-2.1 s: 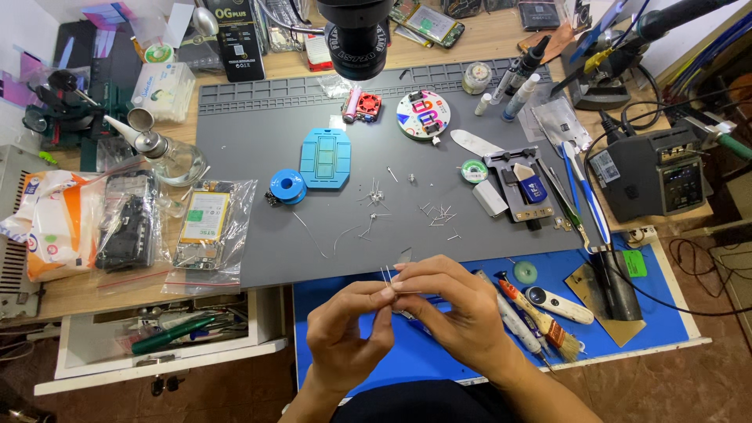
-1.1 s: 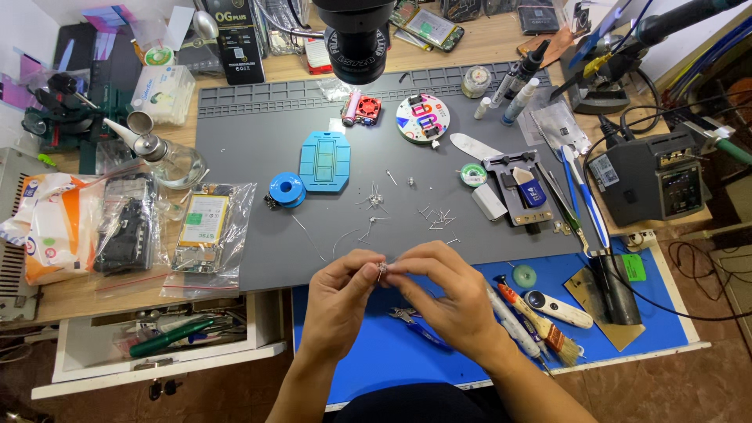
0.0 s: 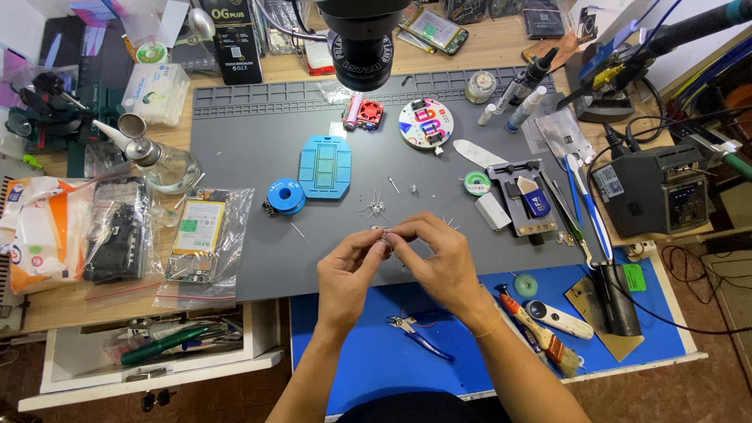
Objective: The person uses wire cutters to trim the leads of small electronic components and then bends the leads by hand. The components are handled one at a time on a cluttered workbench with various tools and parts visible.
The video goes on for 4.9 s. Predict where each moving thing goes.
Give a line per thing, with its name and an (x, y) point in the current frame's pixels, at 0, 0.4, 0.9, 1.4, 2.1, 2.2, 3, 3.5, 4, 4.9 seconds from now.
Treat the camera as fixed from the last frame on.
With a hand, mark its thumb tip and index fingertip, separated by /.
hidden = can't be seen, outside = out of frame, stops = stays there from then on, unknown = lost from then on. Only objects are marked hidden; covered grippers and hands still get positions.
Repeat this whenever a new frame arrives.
small clear LED component with wire leads: (385, 236) (383, 238) (387, 243) (387, 251) (389, 271) (390, 274) (380, 279) (384, 269) (381, 268) (397, 285)
left hand: (384, 246)/(384, 230) (381, 246)/(382, 233) (383, 251)/(384, 232) (384, 263)/(384, 247) (390, 283)/(385, 265) (395, 286)/(387, 267) (379, 279)/(380, 267) (383, 272)/(379, 260) (380, 274)/(376, 260) (387, 289)/(386, 262)
right hand: (386, 236)/(387, 233) (387, 241)/(381, 239) (388, 250)/(381, 235) (393, 260)/(386, 246) (398, 279)/(397, 271) (397, 283)/(398, 272) (401, 300)/(405, 287) (388, 286)/(391, 273) (391, 283)/(390, 270) (403, 294)/(411, 288)

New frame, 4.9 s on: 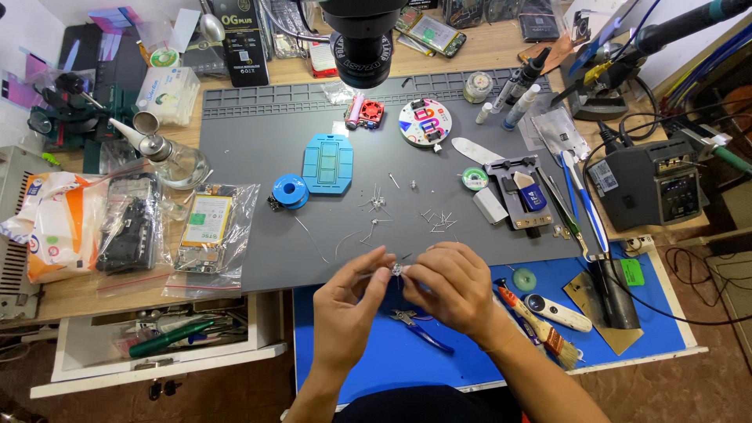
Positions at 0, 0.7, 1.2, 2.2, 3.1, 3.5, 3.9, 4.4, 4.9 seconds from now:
small clear LED component with wire leads: (396, 269) (392, 275) (380, 250) (377, 247) (385, 249) (385, 262) (386, 269) (391, 274) (379, 259)
left hand: (386, 274)/(385, 249) (389, 269)/(390, 267) (377, 250)/(377, 250) (374, 249)/(375, 248) (381, 259)/(380, 249) (379, 265)/(385, 256) (387, 275)/(386, 261) (385, 279)/(390, 270) (376, 269)/(373, 256)
right hand: (401, 277)/(409, 271) (402, 280)/(401, 275) (388, 258)/(393, 256) (379, 252)/(381, 247) (387, 256)/(389, 262) (391, 262)/(392, 266) (392, 265)/(397, 269) (395, 263)/(404, 278) (393, 276)/(388, 258)

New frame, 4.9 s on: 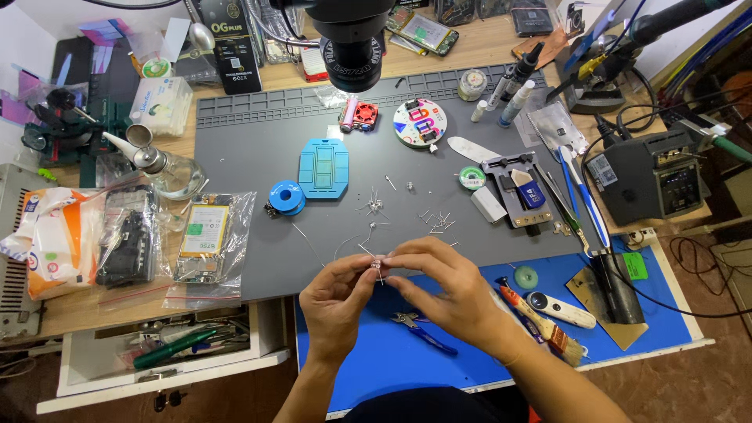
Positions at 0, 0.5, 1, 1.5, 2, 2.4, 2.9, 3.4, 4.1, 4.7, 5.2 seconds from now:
small clear LED component with wire leads: (377, 264) (389, 284) (392, 297) (393, 292) (402, 295) (402, 286) (398, 290) (395, 290) (396, 291) (395, 287) (385, 261)
left hand: (375, 273)/(372, 261) (388, 292)/(382, 293) (391, 300)/(382, 317) (388, 297)/(384, 298) (397, 299)/(394, 301) (391, 303)/(392, 276) (392, 301)/(392, 282) (390, 298)/(396, 286) (386, 300)/(392, 286) (390, 296)/(389, 286) (383, 270)/(384, 263)
right hand: (392, 281)/(387, 263) (399, 283)/(396, 279) (398, 304)/(399, 295) (402, 299)/(395, 284) (410, 302)/(402, 287) (408, 292)/(406, 278) (403, 296)/(402, 282) (403, 295)/(403, 284) (405, 293)/(398, 280) (401, 289)/(400, 282) (390, 268)/(388, 261)

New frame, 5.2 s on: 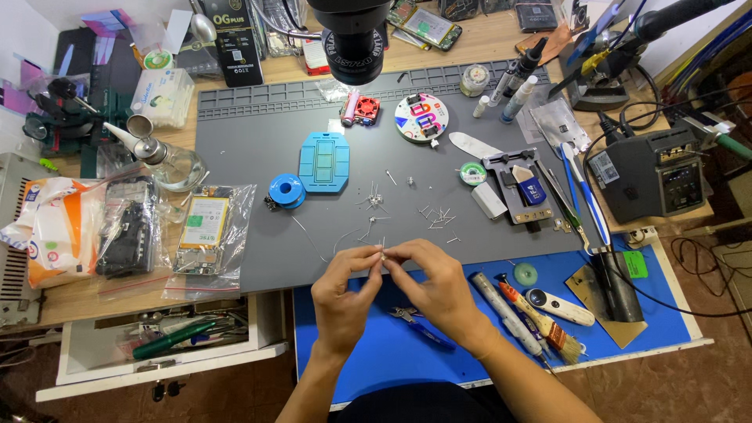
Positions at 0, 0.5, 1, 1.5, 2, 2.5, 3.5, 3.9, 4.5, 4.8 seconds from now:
small clear LED component with wire leads: (383, 256) (374, 250) (378, 259) (381, 264) (381, 268) (379, 267) (377, 279) (388, 275) stops
left hand: (381, 265)/(381, 258) (376, 260)/(373, 251) (373, 267)/(373, 261) (373, 271)/(372, 282) (373, 275)/(373, 272) (375, 281)/(371, 276) (376, 287)/(361, 269) (379, 279)/(376, 277) (383, 284)/(382, 262) (379, 286)/(380, 272)
right hand: (387, 263)/(386, 256) (378, 256)/(375, 250) (381, 266)/(378, 253) (384, 276)/(383, 262) (389, 272)/(389, 263) (388, 277)/(383, 268) (389, 285)/(382, 275) (389, 284)/(386, 270) (397, 275)/(394, 272) (394, 281)/(387, 267)

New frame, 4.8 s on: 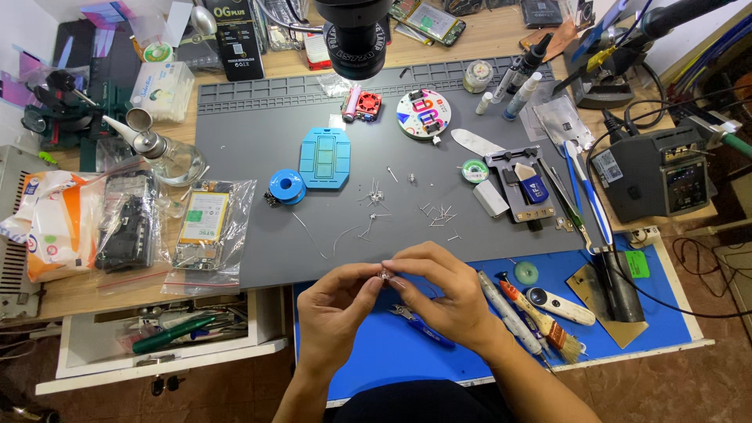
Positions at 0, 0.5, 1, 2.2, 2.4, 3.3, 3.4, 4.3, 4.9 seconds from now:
left hand: (379, 283)/(380, 269) (378, 284)/(382, 276) (380, 285)/(372, 291) (369, 268)/(373, 259) (372, 273)/(377, 257) (371, 280)/(375, 265) (377, 287)/(378, 271) (370, 286)/(371, 269) (373, 290)/(372, 280)
right hand: (394, 278)/(387, 264) (389, 284)/(390, 273) (383, 284)/(389, 280) (388, 271)/(377, 266) (392, 271)/(386, 268) (391, 273)/(388, 267) (393, 277)/(389, 271) (384, 282)/(383, 268) (385, 286)/(383, 277)

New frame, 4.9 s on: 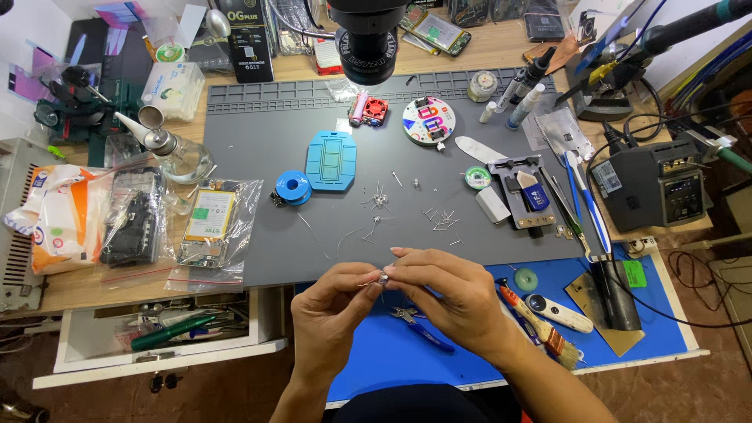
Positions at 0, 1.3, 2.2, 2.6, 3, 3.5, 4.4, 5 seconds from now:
small clear LED component with wire leads: (383, 278) (391, 268) (394, 281) (398, 276) (387, 277) (393, 268) (392, 259) (390, 267)
left hand: (379, 289)/(378, 279) (377, 281)/(385, 267) (388, 277)/(389, 281) (396, 281)/(399, 269) (383, 284)/(390, 270) (389, 279)/(391, 255) (386, 265)/(390, 251) (382, 270)/(391, 261)
right hand: (392, 285)/(391, 275) (398, 272)/(392, 265) (397, 280)/(390, 286) (404, 279)/(391, 282) (418, 268)/(405, 261) (404, 263)/(405, 268) (400, 265)/(405, 265) (399, 269)/(403, 276)

